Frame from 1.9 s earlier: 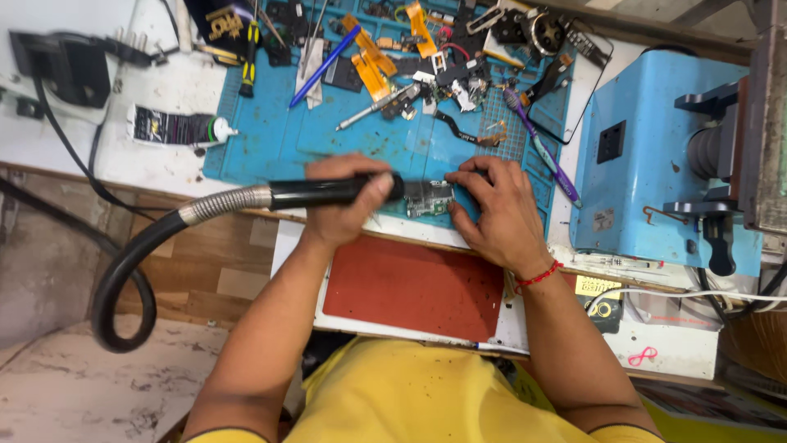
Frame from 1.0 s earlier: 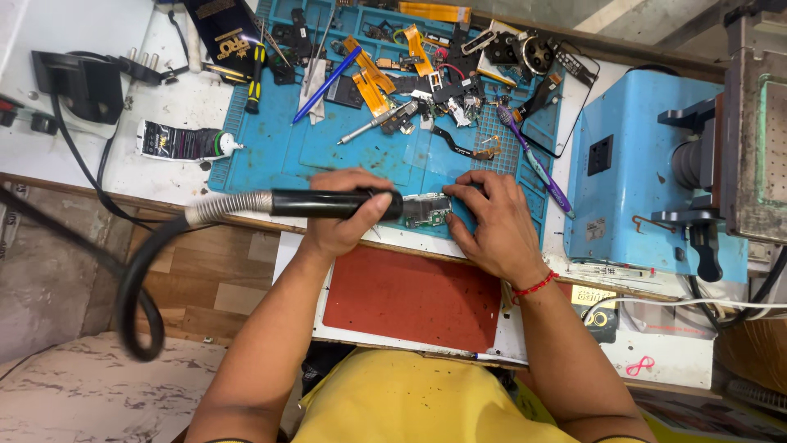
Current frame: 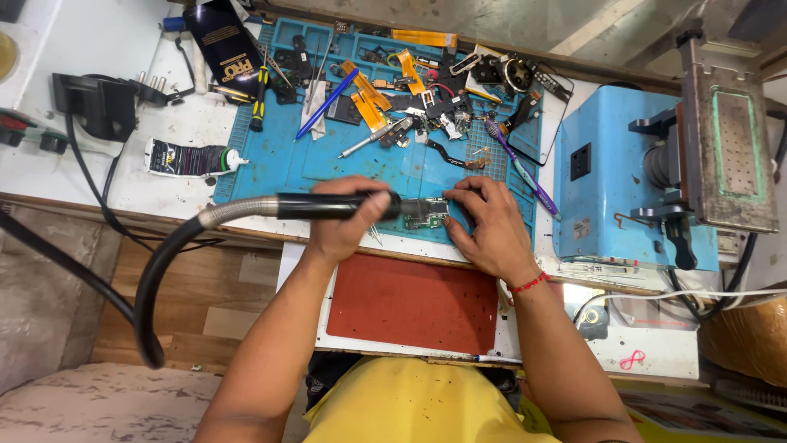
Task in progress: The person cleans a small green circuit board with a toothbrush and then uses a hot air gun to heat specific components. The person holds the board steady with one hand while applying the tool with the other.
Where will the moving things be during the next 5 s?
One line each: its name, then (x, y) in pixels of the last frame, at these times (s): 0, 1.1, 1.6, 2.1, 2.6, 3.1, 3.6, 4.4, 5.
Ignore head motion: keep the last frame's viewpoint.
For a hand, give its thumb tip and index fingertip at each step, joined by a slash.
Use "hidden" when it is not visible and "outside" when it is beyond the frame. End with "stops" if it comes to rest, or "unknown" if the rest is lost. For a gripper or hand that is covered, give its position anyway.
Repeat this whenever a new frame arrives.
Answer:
left hand: (384, 195)/(384, 188) (389, 207)/(388, 195) (387, 205)/(387, 194) (392, 207)/(390, 198) (389, 205)/(389, 195) (390, 207)/(388, 196) (392, 210)/(390, 197) (388, 203)/(386, 191) (390, 204)/(385, 191)

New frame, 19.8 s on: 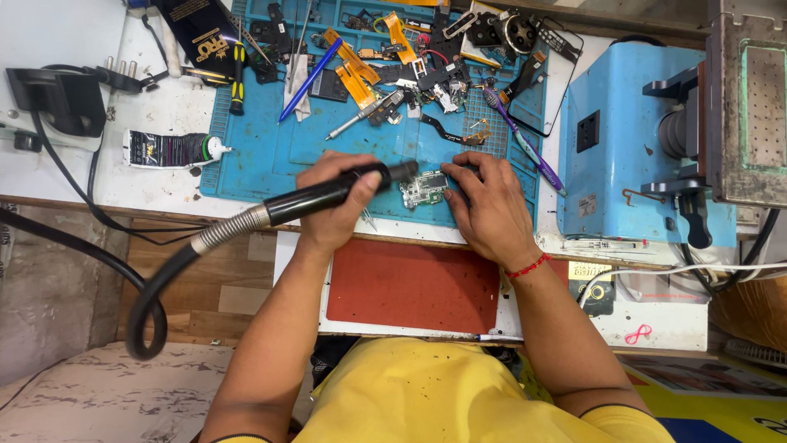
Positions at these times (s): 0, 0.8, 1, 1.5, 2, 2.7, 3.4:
black hot air gun with hose: (332, 193) (337, 198) (338, 198) (337, 196) (379, 260) outside (46, 102)
left hand: (379, 183)/(376, 169) (383, 188)/(382, 174) (385, 187)/(383, 176) (382, 188)/(379, 168) (419, 263)/(391, 220) outside/(10, 181) (74, 183)/(126, 194)
right hand: (448, 195)/(445, 167) (448, 196)/(445, 167) (449, 195)/(445, 167) (448, 195)/(446, 167) (417, 241)/(398, 197) (416, 291)/(437, 240) unknown

